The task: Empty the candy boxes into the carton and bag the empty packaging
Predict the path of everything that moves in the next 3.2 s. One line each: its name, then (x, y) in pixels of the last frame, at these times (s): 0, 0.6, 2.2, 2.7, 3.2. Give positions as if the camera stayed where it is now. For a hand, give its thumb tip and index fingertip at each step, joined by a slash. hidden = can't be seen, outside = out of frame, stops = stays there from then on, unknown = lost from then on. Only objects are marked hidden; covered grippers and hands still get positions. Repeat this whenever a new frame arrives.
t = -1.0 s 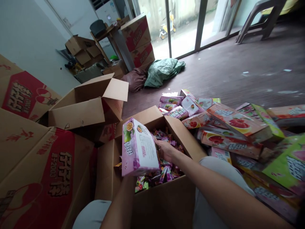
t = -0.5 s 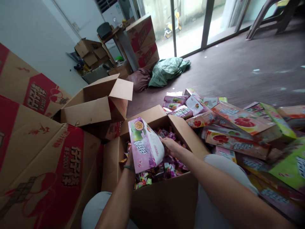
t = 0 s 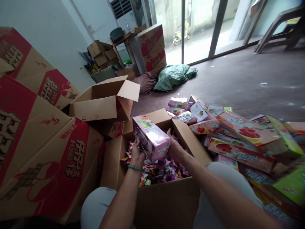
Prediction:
purple passion fruit candy box: (152, 137) (148, 136) (150, 160) hidden hidden
left hand: (140, 139)/(139, 136) (123, 136)/(131, 133) unknown

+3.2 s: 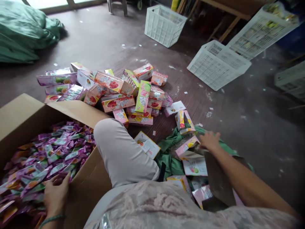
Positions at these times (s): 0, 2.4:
green candy box: (143, 97) (120, 95)
left hand: (70, 172)/(61, 178) (43, 161)/(41, 158)
right hand: (190, 138)/(196, 137) (112, 100)/(110, 80)

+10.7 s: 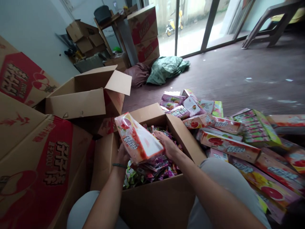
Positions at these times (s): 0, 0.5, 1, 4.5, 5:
orange pomegranate candy box: (139, 137) (140, 127) (136, 132) hidden hidden
left hand: (129, 136)/(134, 133) (122, 135)/(130, 128) (128, 140)/(137, 135) unknown
right hand: (155, 134)/(153, 134) (150, 144)/(163, 125) (151, 144)/(161, 120) unknown

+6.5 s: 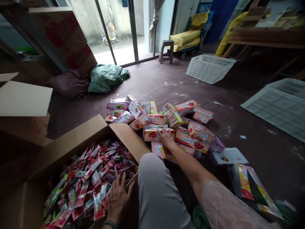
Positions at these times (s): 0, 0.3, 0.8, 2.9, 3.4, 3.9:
orange pomegranate candy box: (157, 134) (159, 126) (63, 172) (63, 188) (28, 169) (97, 133)
left hand: (130, 182)/(124, 173) (131, 182)/(126, 173) (15, 191)/(56, 166) (40, 183)/(53, 179) outside/(21, 160) (104, 173)/(95, 160)
right hand: (161, 137)/(157, 131) (163, 131)/(162, 121) (79, 155)/(73, 160) (84, 149)/(94, 155) (88, 132)/(77, 142) (87, 136)/(98, 126)

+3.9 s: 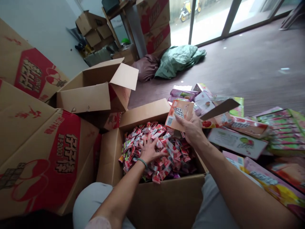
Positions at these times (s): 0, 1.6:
right hand: (174, 115)/(181, 109) (247, 193)/(257, 182)

